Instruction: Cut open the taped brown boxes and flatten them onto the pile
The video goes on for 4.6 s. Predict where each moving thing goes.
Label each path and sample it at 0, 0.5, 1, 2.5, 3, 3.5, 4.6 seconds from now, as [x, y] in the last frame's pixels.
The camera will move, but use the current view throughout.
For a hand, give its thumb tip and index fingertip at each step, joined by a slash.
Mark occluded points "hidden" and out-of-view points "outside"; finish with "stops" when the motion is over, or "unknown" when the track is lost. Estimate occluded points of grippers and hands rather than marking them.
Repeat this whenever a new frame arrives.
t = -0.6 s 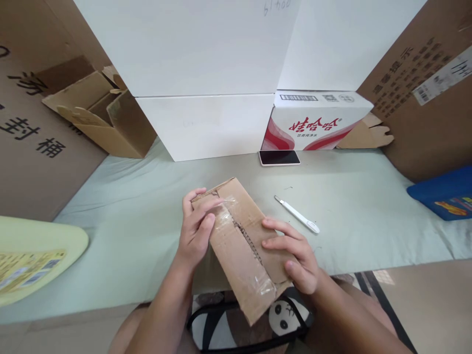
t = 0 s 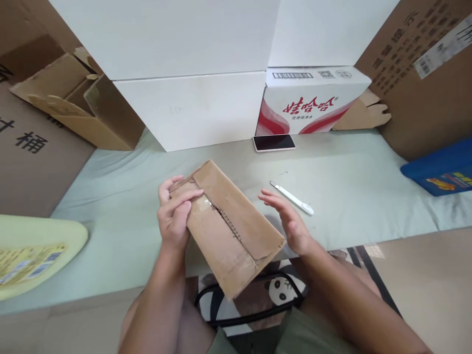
small taped brown cardboard box: [227, 226] [225, 201] [262, 201] [246, 228] [247, 230] [239, 233] [240, 235]
white utility knife: [293, 199] [293, 199] [293, 199] [288, 192] [302, 170] [260, 217] [265, 228]
right hand: [290, 224]/[263, 200] [276, 233]/[259, 204] [295, 215]/[281, 181] [295, 200]/[296, 200] [317, 185]/[300, 175] [246, 228]/[240, 218] [256, 231]/[249, 229]

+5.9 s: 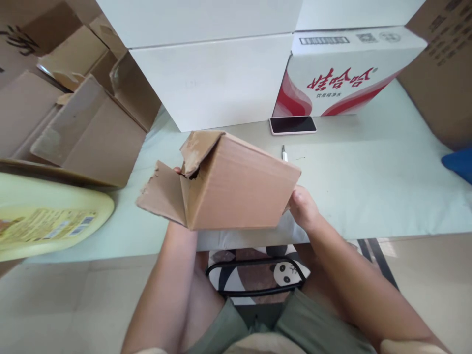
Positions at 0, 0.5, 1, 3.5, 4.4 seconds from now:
small taped brown cardboard box: hidden [246, 183] [255, 161] [231, 179] [373, 76]

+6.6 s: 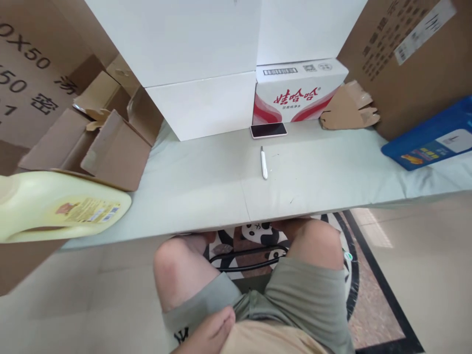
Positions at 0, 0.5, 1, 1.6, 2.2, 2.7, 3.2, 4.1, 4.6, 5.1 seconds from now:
small taped brown cardboard box: [92, 152] [92, 152] [92, 152] [92, 152] [131, 152] [216, 186] [225, 183] [211, 165] [209, 152] [237, 179]

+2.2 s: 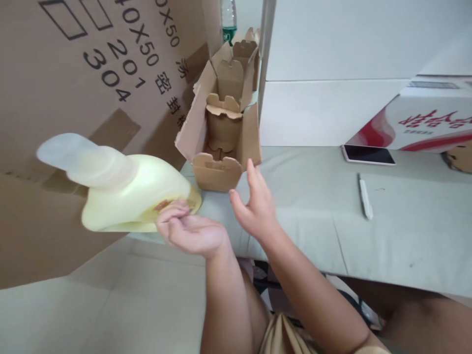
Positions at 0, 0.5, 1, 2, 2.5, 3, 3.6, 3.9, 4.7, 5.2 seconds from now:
white utility knife: [365, 197] [365, 197] [365, 197] [365, 197] [365, 197] [365, 197] [365, 197] [368, 190] [432, 218] [395, 219]
small taped brown cardboard box: [220, 143] [316, 207] [322, 204] [298, 177] [306, 162] [337, 202] [328, 222] [319, 221] [336, 230] [335, 231]
left hand: [172, 220]/[184, 225] [260, 183]/[269, 168] [321, 187]/[303, 175] [274, 171]/[269, 168] [302, 171]/[300, 179] [330, 218]/[321, 210] [326, 191]/[303, 178] [322, 191]/[301, 180] [335, 197]/[315, 180] [337, 198]/[317, 182]
right hand: [234, 189]/[243, 157] [406, 199]/[420, 171] [411, 204]/[390, 196] [400, 202]/[357, 195] [406, 224]/[369, 189] [445, 218]/[400, 211] [403, 226]/[378, 209] [366, 205]/[363, 194] [445, 231]/[466, 238] [411, 232]/[391, 217]

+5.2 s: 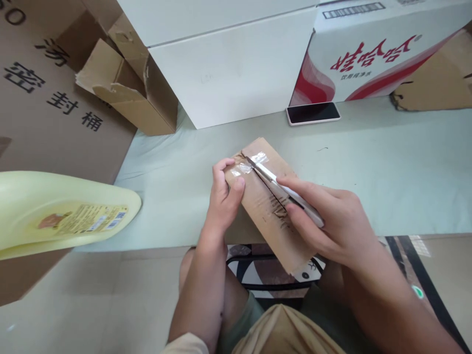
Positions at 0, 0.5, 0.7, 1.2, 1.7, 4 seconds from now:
white utility knife: [286, 191] [287, 193] [287, 194] [291, 197] [293, 199] hidden
small taped brown cardboard box: [273, 206] [274, 206] [274, 206] [271, 205] [270, 206] [273, 170]
left hand: [243, 178]/[232, 163] [242, 179]/[232, 165] [242, 179]/[233, 166] [244, 177]/[229, 162] [243, 177]/[229, 163] [213, 167]/[216, 165]
right hand: [293, 203]/[274, 191] [297, 205]/[273, 192] [299, 206]/[274, 193] [304, 209]/[277, 196] [302, 211]/[277, 200] [287, 215]/[279, 193]

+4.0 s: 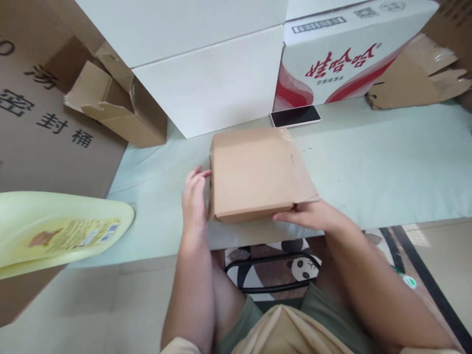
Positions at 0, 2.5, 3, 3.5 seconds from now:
small taped brown cardboard box: [258, 174] [233, 171] [250, 127] [263, 102]
right hand: [272, 216]/[266, 195] [308, 158]/[312, 149] [333, 152]/[319, 157] [349, 147]/[333, 149]

